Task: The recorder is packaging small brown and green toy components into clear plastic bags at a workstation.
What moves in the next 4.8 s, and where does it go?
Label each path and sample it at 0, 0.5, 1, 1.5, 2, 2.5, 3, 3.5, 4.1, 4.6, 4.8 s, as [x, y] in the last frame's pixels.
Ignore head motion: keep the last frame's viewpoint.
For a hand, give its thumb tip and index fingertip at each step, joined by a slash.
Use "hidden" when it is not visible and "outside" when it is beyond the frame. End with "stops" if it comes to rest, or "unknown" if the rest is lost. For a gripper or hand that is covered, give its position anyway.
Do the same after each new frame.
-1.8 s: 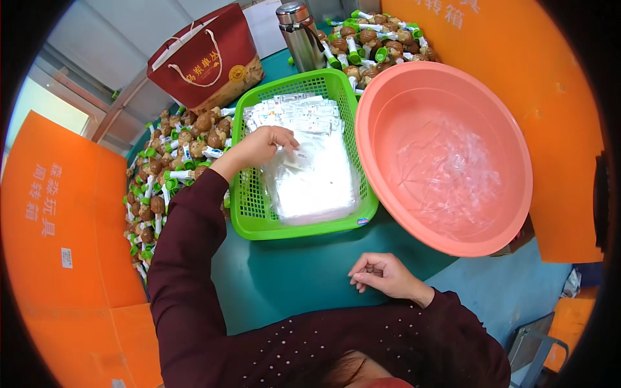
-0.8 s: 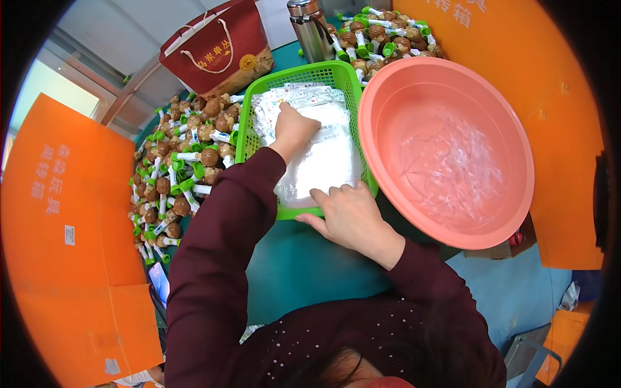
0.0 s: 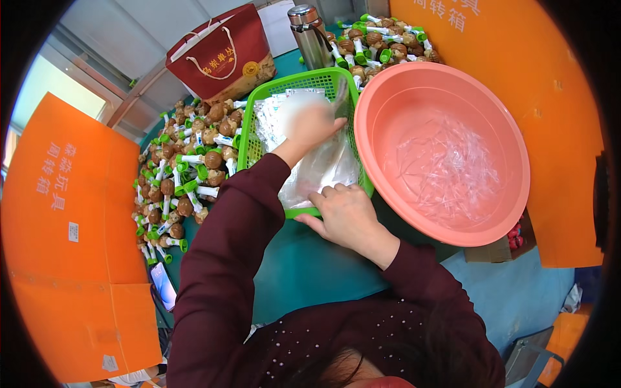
green plastic basket: [304, 143] [304, 143] [304, 143] [304, 143] [304, 143] [304, 143] [304, 143] [286, 144] [293, 157] [289, 165] [289, 165]
stack of clear plastic bags: [320, 141] [289, 108] [219, 151] [213, 232] [219, 264] [267, 289] [269, 299] [295, 261] [307, 257] [319, 256] [319, 256]
left hand: [341, 120]/[328, 115] [272, 85]/[276, 84] [134, 169]/[143, 141] [136, 284]/[123, 244] [197, 331]/[186, 319] [217, 318]/[218, 302] [238, 319]/[238, 307] [248, 267]/[244, 252] [245, 270]/[227, 251] [212, 264]/[196, 251] [188, 240]/[174, 234]
right hand: [302, 218]/[314, 197] [300, 228]/[306, 206] [224, 246]/[282, 113] [188, 320]/[176, 284] [221, 336]/[208, 303] [242, 343]/[235, 321] [266, 319]/[256, 316] [237, 271]/[229, 268] [252, 255]/[241, 248] [257, 290]/[248, 285] [257, 291]/[249, 285]

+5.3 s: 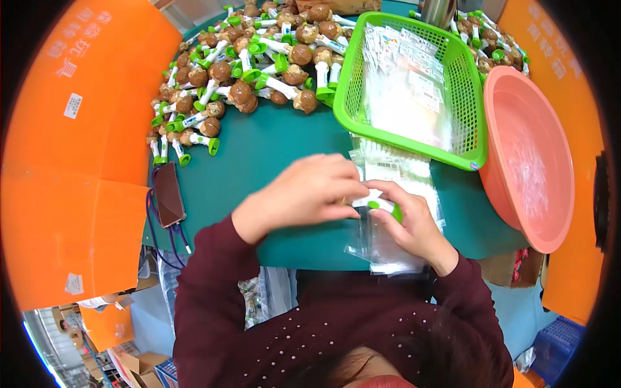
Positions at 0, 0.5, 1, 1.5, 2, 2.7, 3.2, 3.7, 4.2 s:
brown-headed white and green toy: [361, 199] [384, 181] [411, 200] [397, 279] [404, 272] [423, 234] [418, 225] [403, 223] [392, 205]
brown-headed white and green toy: hidden hidden [294, 167] [301, 226] stops
brown-headed white and green toy: [284, 90] [284, 90] [335, 158] [323, 157] stops
clear plastic bag with barcode label: hidden hidden hidden [413, 218] [419, 215] [420, 212] [415, 210] [402, 208] [392, 202]
left hand: [345, 198]/[360, 185] [256, 67]/[248, 56] [314, 144]/[314, 122] [398, 241]/[405, 230] [403, 226]/[408, 220] [413, 224]/[417, 217] [409, 234]/[407, 201] [401, 244]/[395, 207] [393, 247]/[386, 208]
right hand: [373, 216]/[370, 181] [407, 190]/[398, 177] [436, 218]/[433, 202] [420, 278]/[427, 263] [425, 273]/[434, 261] [439, 236]/[434, 231] [427, 233]/[431, 221] [408, 250]/[414, 231] [396, 241]/[399, 228]

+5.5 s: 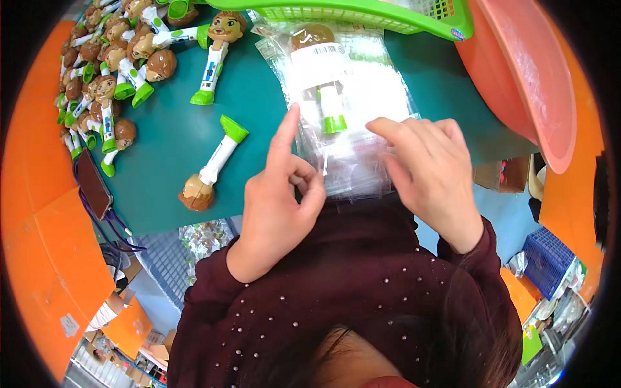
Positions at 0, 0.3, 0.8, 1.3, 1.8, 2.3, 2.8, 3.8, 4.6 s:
brown-headed white and green toy: [322, 78] [329, 89] [326, 94] [327, 99] [326, 105] [326, 105] [313, 98] [341, 133] [359, 151]
clear plastic bag with barcode label: [325, 92] [334, 107] [331, 112] [331, 118] [333, 123] [333, 123] [320, 113] [341, 130] [358, 148]
left hand: [315, 178]/[288, 105] [323, 184]/[284, 124] [321, 186]/[284, 130] [318, 178]/[282, 128] [307, 202]/[288, 152] [309, 179]/[331, 184] [304, 181]/[305, 178] [326, 200]/[321, 207] [346, 219]/[338, 223]
right hand: [390, 153]/[379, 125] [353, 199]/[353, 186] [342, 196]/[342, 187] [365, 217]/[362, 217] [555, 126]/[557, 123] [523, 129]/[529, 116] [378, 164]/[375, 163] [377, 189]/[390, 188] [378, 213]/[378, 196]

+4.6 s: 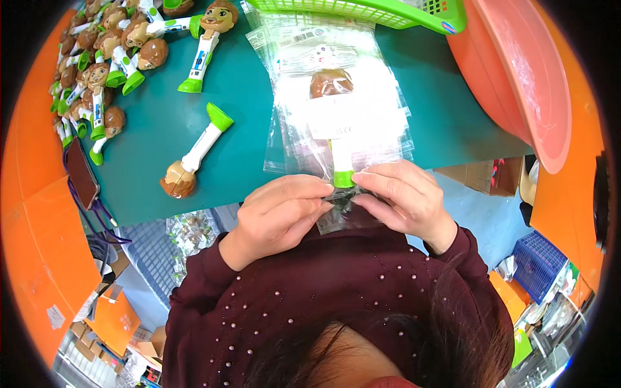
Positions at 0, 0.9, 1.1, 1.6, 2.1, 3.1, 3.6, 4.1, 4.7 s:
brown-headed white and green toy: [338, 126] [359, 122] [359, 122] [363, 117] [370, 116] [360, 115] [320, 109] [328, 123] [319, 108]
clear plastic bag with barcode label: [338, 124] [358, 115] [359, 116] [363, 109] [369, 109] [358, 105] [318, 99] [331, 114] [323, 100]
left hand: [325, 201]/[316, 203] [332, 182]/[325, 189] [338, 171]/[329, 183] [344, 155]/[333, 172] [358, 139]/[351, 138] [362, 168]/[357, 172] [327, 182]/[312, 185] [323, 188]/[313, 192] [331, 166]/[321, 171]
right hand: [359, 196]/[359, 175] [390, 166]/[386, 172] [395, 162]/[391, 173] [398, 147]/[407, 170] [407, 143]/[420, 167] [443, 153]/[452, 129] [498, 126]/[479, 127] [430, 179]/[420, 187] [433, 143]/[412, 156]

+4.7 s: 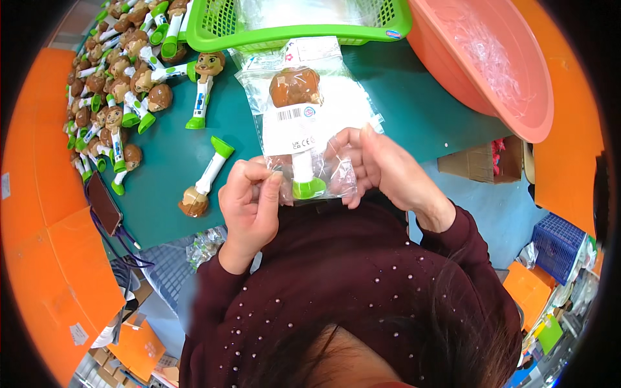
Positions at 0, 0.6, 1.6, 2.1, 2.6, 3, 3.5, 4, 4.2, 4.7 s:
brown-headed white and green toy: [301, 132] [292, 146] [124, 197] stops
brown-headed white and green toy: [207, 178] [207, 178] [278, 212] [332, 209] [329, 200] [327, 189] [327, 188] [335, 189] [344, 179] [352, 142]
clear plastic bag with barcode label: [303, 124] [285, 132] [124, 197] stops
clear plastic bag with barcode label: hidden hidden [313, 126] [313, 126] [316, 119] [310, 113] [312, 113] [314, 116] [313, 116] [307, 109]
left hand: [277, 175]/[271, 179] [227, 227]/[220, 229] [253, 237]/[245, 218] [318, 160]/[312, 146] [323, 130]/[317, 127] [320, 131]/[315, 115] [309, 124]/[311, 112] [295, 133]/[302, 117] [292, 131]/[292, 124] [283, 133]/[281, 116]
right hand: [340, 147]/[333, 159] [293, 204]/[296, 204] [286, 234]/[267, 222] [344, 221]/[362, 202] [352, 197]/[372, 177] [346, 182]/[365, 164] [346, 182]/[364, 165] [349, 190]/[367, 177] [359, 180]/[372, 176] [354, 130]/[369, 158]

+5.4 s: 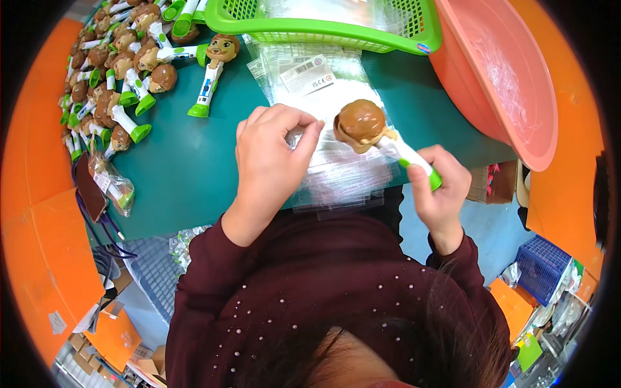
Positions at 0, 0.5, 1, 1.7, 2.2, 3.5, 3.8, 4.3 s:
brown-headed white and green toy: [386, 144] [372, 139] [343, 157] [302, 174] [307, 178] [270, 132] [287, 180] [269, 218]
clear plastic bag with barcode label: [322, 112] [324, 107] [314, 124] [307, 128] [288, 127] [291, 126] [300, 162] [277, 182]
left hand: [310, 128]/[307, 123] [331, 136]/[316, 111] [318, 171]/[303, 122] [289, 199]/[276, 155] [303, 218]/[309, 183] [285, 216]/[272, 169] [282, 252]/[273, 210] [277, 262]/[277, 255]
right hand: [405, 161]/[413, 168] [391, 148]/[399, 165] [356, 181]/[369, 149] [324, 234]/[320, 206] [328, 230]/[330, 210] [292, 181]/[286, 171] [301, 230]/[296, 227] [290, 259]/[282, 260]

